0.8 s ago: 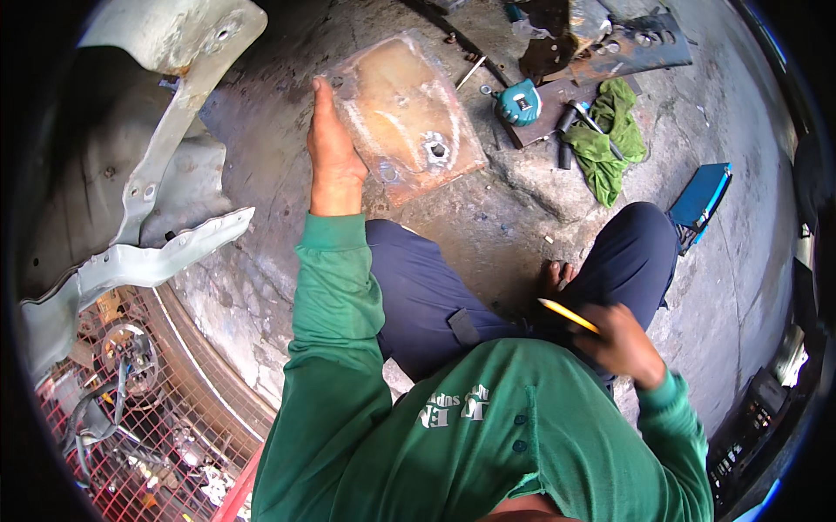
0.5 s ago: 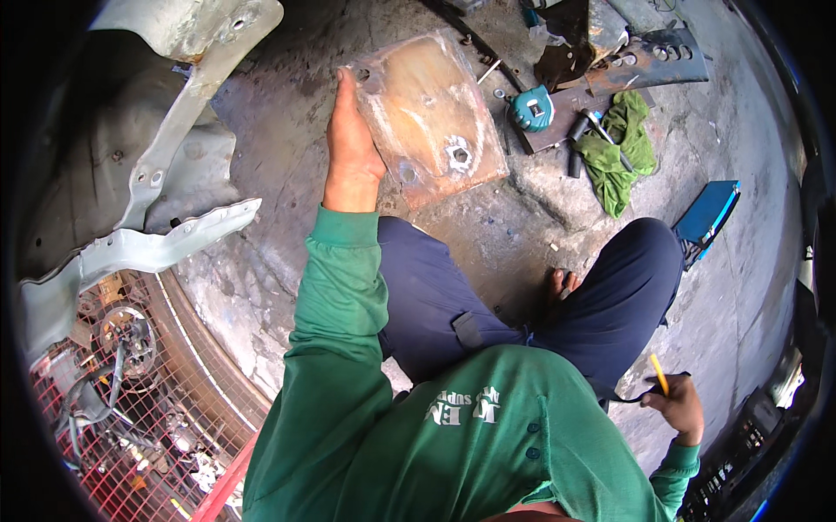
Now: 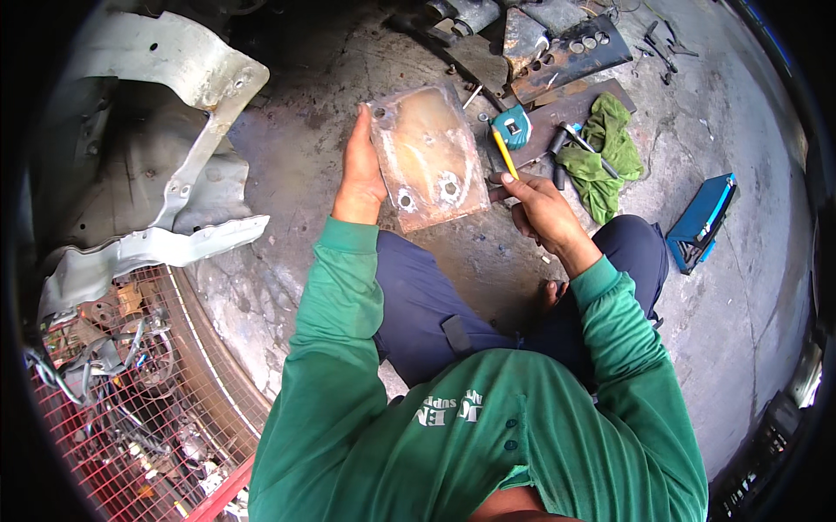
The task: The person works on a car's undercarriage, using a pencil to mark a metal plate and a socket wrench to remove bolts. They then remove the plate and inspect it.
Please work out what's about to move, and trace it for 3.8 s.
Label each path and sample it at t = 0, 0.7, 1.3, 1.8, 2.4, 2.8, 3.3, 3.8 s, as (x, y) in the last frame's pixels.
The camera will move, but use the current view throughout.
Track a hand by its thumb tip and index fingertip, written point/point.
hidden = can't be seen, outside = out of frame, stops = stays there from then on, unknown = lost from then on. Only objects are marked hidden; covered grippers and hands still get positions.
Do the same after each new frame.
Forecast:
rusty metal plate with holes: (427, 155) (470, 165) (462, 156) (460, 157) (460, 156) (460, 159) (466, 166) (522, 232)
yellow pencil: (508, 161) (536, 178) (534, 172) (533, 173) (533, 174) (530, 173) (532, 173) (563, 221)
left hand: (360, 103)/(405, 103) (390, 107)/(455, 125) (407, 115)/(441, 112) (407, 117)/(439, 115) (407, 116)/(439, 114) (404, 117)/(437, 115) (417, 123)/(450, 126) (375, 133)/(371, 134)
right hand: (504, 178)/(495, 190) (533, 171)/(519, 191) (531, 168)/(514, 187) (530, 168)/(513, 188) (529, 169)/(512, 188) (527, 170)/(511, 188) (526, 170)/(513, 193) (541, 233)/(532, 236)

